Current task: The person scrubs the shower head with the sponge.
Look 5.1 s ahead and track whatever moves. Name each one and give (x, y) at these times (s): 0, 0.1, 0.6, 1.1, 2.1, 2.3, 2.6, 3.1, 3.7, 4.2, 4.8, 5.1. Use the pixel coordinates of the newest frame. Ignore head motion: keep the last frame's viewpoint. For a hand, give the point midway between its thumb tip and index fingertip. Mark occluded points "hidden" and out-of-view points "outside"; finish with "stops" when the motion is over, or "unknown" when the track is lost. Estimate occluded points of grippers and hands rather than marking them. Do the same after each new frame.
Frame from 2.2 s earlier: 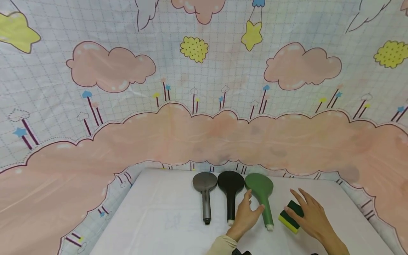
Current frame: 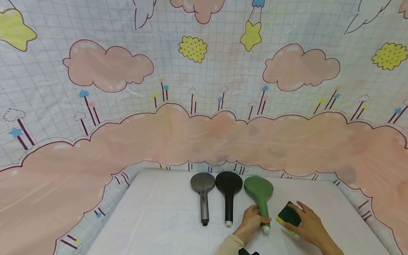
green shower head: (261, 198) (261, 197) (262, 194) (261, 193) (249, 183) (245, 181) (243, 180) (240, 177) (237, 177) (235, 178) (233, 178) (232, 179)
green and yellow sponge: (289, 217) (289, 217) (289, 216) (289, 216) (286, 214) (284, 211) (282, 208) (277, 201) (272, 189) (259, 186) (251, 188) (252, 188)
left hand: (262, 212) (262, 213) (262, 211) (259, 210) (244, 203) (240, 201) (236, 199) (231, 195) (226, 193) (223, 193) (220, 196) (219, 197)
right hand: (281, 214) (281, 214) (282, 216) (281, 217) (279, 212) (277, 209) (274, 206) (270, 200) (265, 191) (250, 190) (242, 193) (244, 192)

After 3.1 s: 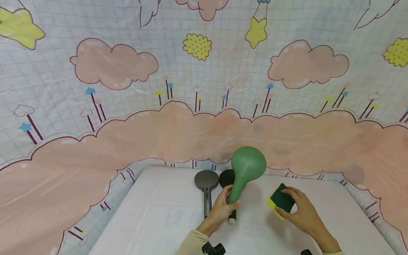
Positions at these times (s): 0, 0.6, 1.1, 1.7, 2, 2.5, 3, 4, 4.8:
green shower head: (244, 175) (240, 175) (238, 176) (236, 177) (235, 177) (234, 180) (238, 179) (234, 185) (234, 185)
green and yellow sponge: (281, 200) (275, 188) (263, 185) (254, 187) (256, 187) (264, 183) (256, 188) (266, 182) (254, 190)
left hand: (234, 193) (229, 191) (226, 192) (223, 194) (223, 195) (221, 198) (224, 197) (220, 202) (222, 204)
right hand: (273, 199) (268, 190) (254, 188) (245, 192) (247, 191) (256, 185) (247, 192) (257, 183) (246, 194)

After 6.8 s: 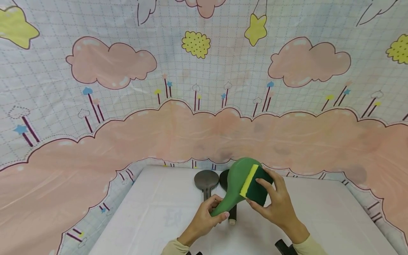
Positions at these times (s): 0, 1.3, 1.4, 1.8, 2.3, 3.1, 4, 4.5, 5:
green and yellow sponge: (256, 185) (261, 181) (260, 181) (259, 181) (266, 178) (256, 184) (245, 193) (245, 190) (249, 188)
left hand: (223, 208) (224, 213) (224, 214) (225, 214) (224, 211) (224, 202) (222, 198) (223, 199) (224, 201)
right hand: (248, 190) (254, 185) (251, 186) (251, 186) (259, 181) (249, 188) (237, 199) (237, 197) (241, 194)

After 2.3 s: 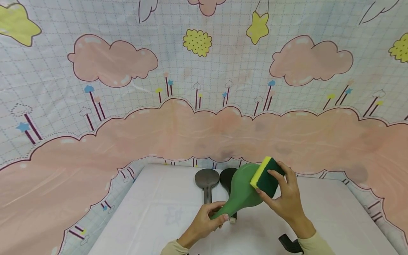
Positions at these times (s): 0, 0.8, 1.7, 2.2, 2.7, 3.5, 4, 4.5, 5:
green shower head: (240, 193) (236, 187) (233, 182) (234, 183) (236, 184) (234, 185) (232, 183) stops
green and yellow sponge: (267, 177) (257, 183) (246, 191) (246, 189) (250, 186) (247, 190) (250, 186) (250, 186) (246, 189)
left hand: (225, 210) (225, 200) (223, 196) (224, 198) (225, 200) (226, 201) (223, 201) (219, 196) (219, 195)
right hand: (260, 180) (249, 187) (238, 198) (237, 196) (242, 193) (239, 196) (242, 193) (242, 193) (239, 196)

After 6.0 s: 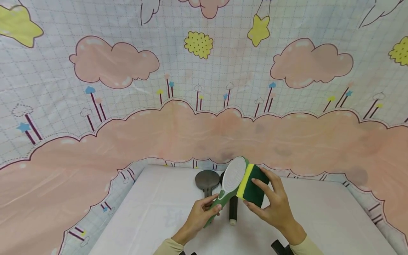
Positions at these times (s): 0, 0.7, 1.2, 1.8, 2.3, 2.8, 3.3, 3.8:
green and yellow sponge: (253, 185) (258, 184) (259, 186) (262, 184) stops
right hand: (245, 190) (252, 189) (252, 191) (255, 188) (255, 188) (255, 188) (255, 185) (258, 184)

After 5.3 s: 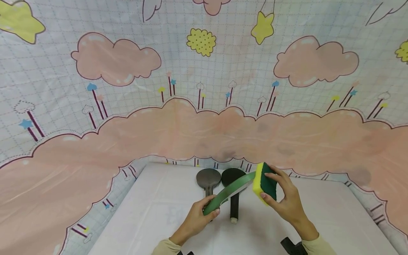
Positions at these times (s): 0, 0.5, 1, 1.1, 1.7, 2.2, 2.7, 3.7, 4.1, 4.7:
green shower head: (231, 190) (232, 189) (231, 188) (231, 188) (234, 184) (236, 182) (236, 185) (236, 185) (237, 187) (240, 188)
green and yellow sponge: (265, 183) (266, 182) (258, 184) (255, 185) (252, 184) (249, 186) (252, 184) (249, 186) (251, 183) (258, 178)
left hand: (216, 203) (215, 202) (217, 199) (219, 199) (225, 197) (228, 196) (228, 197) (228, 197) (229, 199) (231, 203)
right hand: (259, 184) (259, 182) (248, 188) (246, 188) (242, 190) (238, 191) (241, 189) (239, 192) (243, 191) (249, 185)

